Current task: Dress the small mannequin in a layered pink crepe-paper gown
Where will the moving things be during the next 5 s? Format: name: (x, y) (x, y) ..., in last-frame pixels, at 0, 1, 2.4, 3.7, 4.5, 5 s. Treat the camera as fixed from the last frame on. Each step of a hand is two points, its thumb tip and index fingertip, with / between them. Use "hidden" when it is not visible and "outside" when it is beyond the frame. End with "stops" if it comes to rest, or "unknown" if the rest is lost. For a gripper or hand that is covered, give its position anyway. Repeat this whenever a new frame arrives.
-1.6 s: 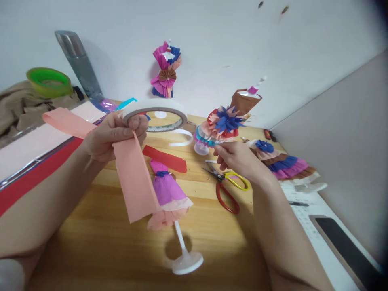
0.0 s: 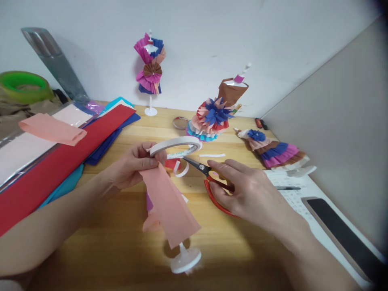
white double-sided tape roll: (176, 147) (166, 143) (167, 156) (170, 159) (168, 153) (169, 157)
peach-pink crepe paper strip: (170, 204) (167, 176) (186, 166) (186, 162) (173, 163) (200, 148)
scissors with red and yellow handles: (212, 176) (210, 189) stops
left hand: (160, 163)/(156, 162) (159, 155)/(155, 152) (166, 155)/(157, 168) (171, 157)/(161, 170) (167, 153)/(159, 164) (166, 151)/(166, 157)
right hand: (215, 178)/(204, 162) (220, 162)/(217, 165) (182, 158)/(194, 167) (192, 160)/(185, 161) (184, 166)/(177, 166) (204, 137)/(200, 142)

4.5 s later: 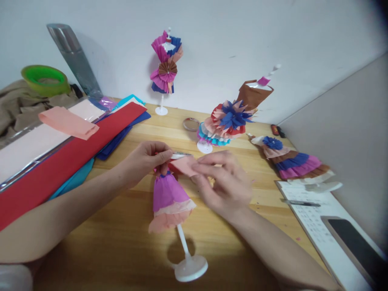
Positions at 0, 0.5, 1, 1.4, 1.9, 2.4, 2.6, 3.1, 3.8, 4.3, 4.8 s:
peach-pink crepe paper strip: (185, 166) (214, 152) (218, 150) (184, 165) (185, 160) (182, 161) (183, 159) (184, 168) (181, 167) (196, 177) (197, 179)
left hand: (179, 155)/(169, 165) (178, 153)/(177, 158) (176, 159)/(181, 157) (179, 159)/(187, 163) (176, 161)/(181, 148) (173, 160)/(180, 147) (169, 151)/(180, 147) (168, 159)/(182, 146) (176, 165)/(193, 154) (173, 166)/(190, 156) (175, 165)/(175, 171)
right hand: (197, 169)/(189, 169) (219, 141)/(214, 145) (223, 138)/(224, 143) (192, 173)/(185, 175) (211, 155)/(204, 155) (192, 158)/(199, 164) (193, 160)/(201, 169) (193, 164)/(190, 170) (184, 168)/(188, 173) (197, 170)/(213, 179) (196, 172)/(208, 176)

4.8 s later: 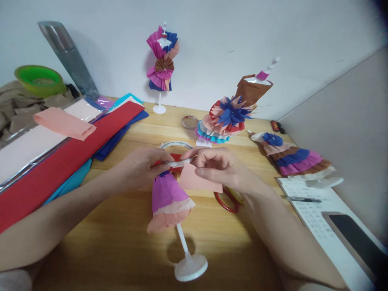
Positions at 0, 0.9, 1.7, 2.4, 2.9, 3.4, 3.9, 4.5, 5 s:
peach-pink crepe paper strip: (195, 179) (196, 179) (192, 179) (191, 182) (188, 183) (186, 184) (184, 186) (181, 186) (184, 185)
left hand: (173, 164)/(174, 171) (177, 172)/(164, 178) (175, 164)/(172, 175) (179, 170)/(172, 179) (179, 172)/(168, 182) (179, 174)/(167, 183) (176, 173)/(162, 181) (174, 170)/(162, 179) (174, 172)/(162, 183)
right hand: (194, 171)/(206, 175) (195, 172)/(207, 176) (194, 175)/(207, 179) (191, 175)/(196, 178) (185, 171)/(190, 179) (185, 172)/(192, 181) (185, 175)/(192, 184) (187, 175)/(185, 184) (188, 173)/(193, 181)

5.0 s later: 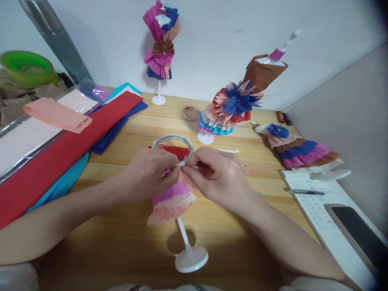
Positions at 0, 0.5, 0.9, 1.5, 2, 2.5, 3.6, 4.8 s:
white double-sided tape roll: (173, 151) (188, 144) (189, 133) (180, 143) (177, 148) (173, 142) (176, 144) (176, 143)
peach-pink crepe paper strip: (185, 179) (187, 166) (195, 163) (187, 167) (184, 172) (191, 158) (193, 163) (193, 161)
left hand: (174, 166)/(161, 177) (186, 167)/(188, 145) (184, 158)/(174, 175) (173, 147)/(175, 139) (179, 163)/(177, 171) (179, 153)/(170, 167) (183, 158)/(172, 171) (183, 157)/(174, 167)
right hand: (188, 166)/(194, 175) (190, 157)/(189, 161) (195, 147)/(197, 150) (189, 156)/(190, 158) (185, 164)/(182, 155) (188, 159)/(194, 152) (189, 159)/(196, 166) (190, 159)/(192, 166)

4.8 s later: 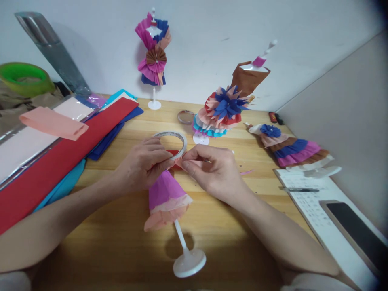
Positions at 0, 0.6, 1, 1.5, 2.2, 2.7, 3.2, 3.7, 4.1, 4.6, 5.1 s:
white double-sided tape roll: (170, 147) (172, 149) (177, 146) (174, 139) (175, 141) (171, 143) (173, 135) (171, 139) (164, 133) (169, 139) (170, 140)
peach-pink crepe paper strip: (187, 164) (185, 164) (184, 165) (182, 160) (177, 164) (175, 164) (185, 164) (184, 162) (178, 152) (176, 160) (177, 161)
left hand: (176, 161)/(169, 171) (177, 165)/(174, 174) (175, 161)/(177, 148) (179, 165)/(177, 170) (161, 148)/(164, 147) (164, 154)/(160, 165) (162, 156)/(164, 159) (162, 158)/(164, 163) (162, 147)/(159, 158) (163, 151)/(160, 164) (165, 153)/(162, 165)
right hand: (183, 162)/(186, 169) (181, 161)/(189, 161) (181, 159)/(181, 160) (182, 151)/(184, 153) (184, 157)/(182, 160) (182, 167)/(171, 149) (184, 171)/(180, 125) (185, 169)/(181, 128) (182, 161)/(185, 140) (187, 155)/(189, 161) (188, 157)/(187, 164)

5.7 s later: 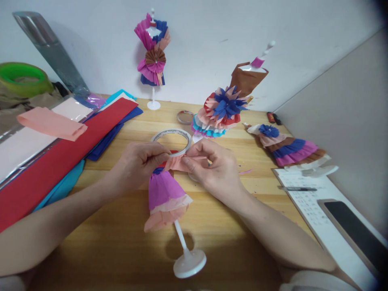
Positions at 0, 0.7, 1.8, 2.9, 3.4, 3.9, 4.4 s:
white double-sided tape roll: (172, 143) (171, 142) (172, 145) (175, 134) (172, 149) (170, 146) (171, 143)
peach-pink crepe paper strip: (180, 164) (180, 162) (176, 166) (181, 155) (173, 166) (174, 161) (177, 159)
left hand: (167, 155)/(163, 168) (167, 154)/(164, 167) (168, 157)/(165, 170) (169, 169)/(163, 174) (166, 161)/(164, 170) (166, 154)/(162, 164) (164, 152)/(161, 162)
right hand: (187, 158)/(189, 162) (186, 157)/(185, 162) (185, 161)/(181, 154) (186, 150)/(190, 149) (182, 163)/(175, 160) (180, 159)/(183, 143) (187, 151)/(191, 143)

